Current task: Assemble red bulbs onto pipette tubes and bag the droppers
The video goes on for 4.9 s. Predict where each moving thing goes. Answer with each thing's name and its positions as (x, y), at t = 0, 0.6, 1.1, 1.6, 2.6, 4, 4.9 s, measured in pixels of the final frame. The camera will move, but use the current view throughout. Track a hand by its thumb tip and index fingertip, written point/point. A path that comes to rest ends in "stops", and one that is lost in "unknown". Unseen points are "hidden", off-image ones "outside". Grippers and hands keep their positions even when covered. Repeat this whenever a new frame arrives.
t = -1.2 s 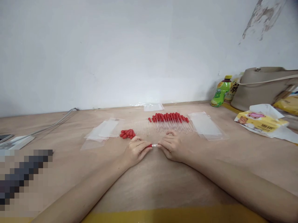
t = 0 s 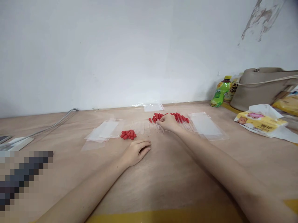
red rubber bulb: hidden hidden hidden (128, 134) (148, 148) stops
clear pipette tube: hidden hidden hidden (158, 130) (165, 137) (161, 145) (160, 147)
left hand: (150, 148)/(153, 145) (150, 148)/(153, 146) (149, 148)/(153, 146) (133, 134)/(130, 133) (151, 151)/(150, 143) (153, 149)/(155, 146) (153, 149)/(156, 147)
right hand: (158, 122)/(160, 126) (150, 120)/(155, 122) (149, 127)/(151, 126) (158, 130)/(160, 130) (171, 139)/(164, 136) (165, 145)/(161, 144) (162, 148)/(164, 152)

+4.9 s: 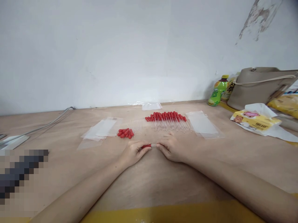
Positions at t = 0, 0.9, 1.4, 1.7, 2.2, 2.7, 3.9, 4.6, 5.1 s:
clear pipette tube: (156, 146) (162, 121) hidden hidden hidden hidden hidden hidden hidden
red rubber bulb: hidden hidden hidden hidden (125, 134) (142, 146) (147, 147) (147, 150) (154, 123)
clear pipette tube: hidden hidden hidden hidden hidden (161, 135) (156, 145) (155, 149) (162, 127)
left hand: (150, 148)/(152, 146) (147, 146)/(149, 146) (139, 138)/(139, 137) (129, 131)/(125, 132) (131, 133)/(129, 134) (144, 146)/(145, 142) (149, 149)/(151, 148) (150, 151)/(151, 149) (143, 145)/(145, 141)
right hand: (158, 146)/(160, 150) (162, 119)/(165, 125) (149, 124)/(152, 126) (143, 125)/(145, 125) (147, 124)/(149, 125) (168, 138)/(161, 135) (161, 144)/(157, 146) (155, 147)/(158, 153) (162, 127)/(161, 128)

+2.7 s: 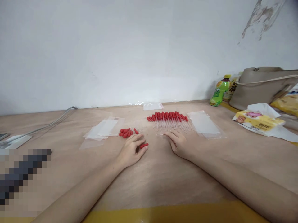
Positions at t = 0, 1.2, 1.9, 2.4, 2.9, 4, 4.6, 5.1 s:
red rubber bulb: (144, 146) (149, 147) (149, 150) (156, 123) (155, 115) hidden hidden hidden
clear pipette tube: (162, 135) (158, 145) (157, 148) (164, 127) hidden hidden hidden hidden
red rubber bulb: (136, 131) (136, 131) (136, 131) (136, 131) (136, 131) (135, 129) (145, 146) (146, 142)
left hand: (146, 146)/(147, 142) (152, 149)/(153, 148) (152, 151)/(153, 149) (145, 145)/(147, 141) (145, 145)/(146, 144) (135, 132)/(136, 128) (143, 148)/(149, 143) (147, 143)/(149, 143)
right hand: (170, 138)/(163, 135) (163, 144)/(159, 146) (158, 147)/(160, 153) (163, 127)/(162, 128) (152, 121)/(151, 121) (140, 126)/(143, 127) (168, 141)/(170, 141) (162, 141)/(163, 142)

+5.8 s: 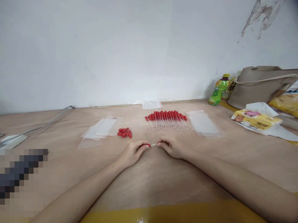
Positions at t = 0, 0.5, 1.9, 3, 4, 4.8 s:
red rubber bulb: (147, 145) (147, 144) (145, 148) (171, 113) hidden hidden
red rubber bulb: hidden hidden hidden hidden (119, 132) (145, 145)
left hand: (148, 146)/(150, 147) (148, 146)/(150, 146) (150, 150)/(151, 148) (145, 145)/(148, 142) (123, 129)/(122, 131) (141, 146)/(143, 145)
right hand: (159, 144)/(158, 147) (160, 142)/(163, 146) (157, 145)/(159, 151) (171, 114)/(172, 119) (142, 125)/(143, 126) (170, 136)/(165, 134)

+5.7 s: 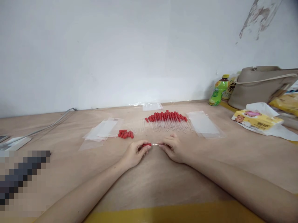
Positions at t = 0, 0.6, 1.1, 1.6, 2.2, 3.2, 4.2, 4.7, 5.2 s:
red rubber bulb: (147, 144) (146, 146) (146, 149) (145, 147) (156, 115) hidden hidden hidden hidden
red rubber bulb: hidden hidden hidden hidden hidden (126, 136) (145, 148) (146, 143) (149, 148)
clear pipette tube: hidden hidden hidden hidden hidden hidden (162, 137) (158, 143) (157, 146)
left hand: (150, 146)/(151, 147) (150, 149)/(151, 146) (151, 151)/(151, 149) (149, 150)/(150, 147) (146, 147)/(147, 144) (133, 137)/(128, 135) (146, 150)/(147, 145) (149, 146)/(150, 144) (150, 148)/(152, 149)
right hand: (160, 146)/(157, 146) (162, 145)/(159, 145) (160, 147)/(159, 149) (157, 147)/(158, 152) (155, 119)/(156, 123) (144, 127)/(144, 127) (168, 139)/(163, 137) (163, 143)/(160, 143) (162, 146)/(157, 145)

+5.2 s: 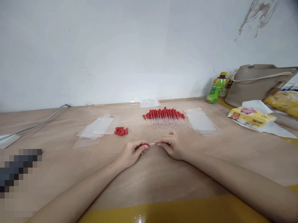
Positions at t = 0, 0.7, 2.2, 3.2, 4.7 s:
red rubber bulb: (146, 145) (144, 144) (160, 120) hidden hidden
clear pipette tube: (154, 144) (154, 144) (165, 128) hidden hidden
red rubber bulb: hidden hidden hidden (125, 132) (147, 148)
left hand: (147, 146)/(149, 146) (148, 146)/(149, 147) (144, 145)/(145, 142) (130, 134)/(128, 133) (148, 148)/(151, 148)
right hand: (159, 143)/(154, 143) (159, 144)/(155, 145) (165, 127)/(167, 134) (142, 121)/(144, 122) (166, 138)/(163, 138)

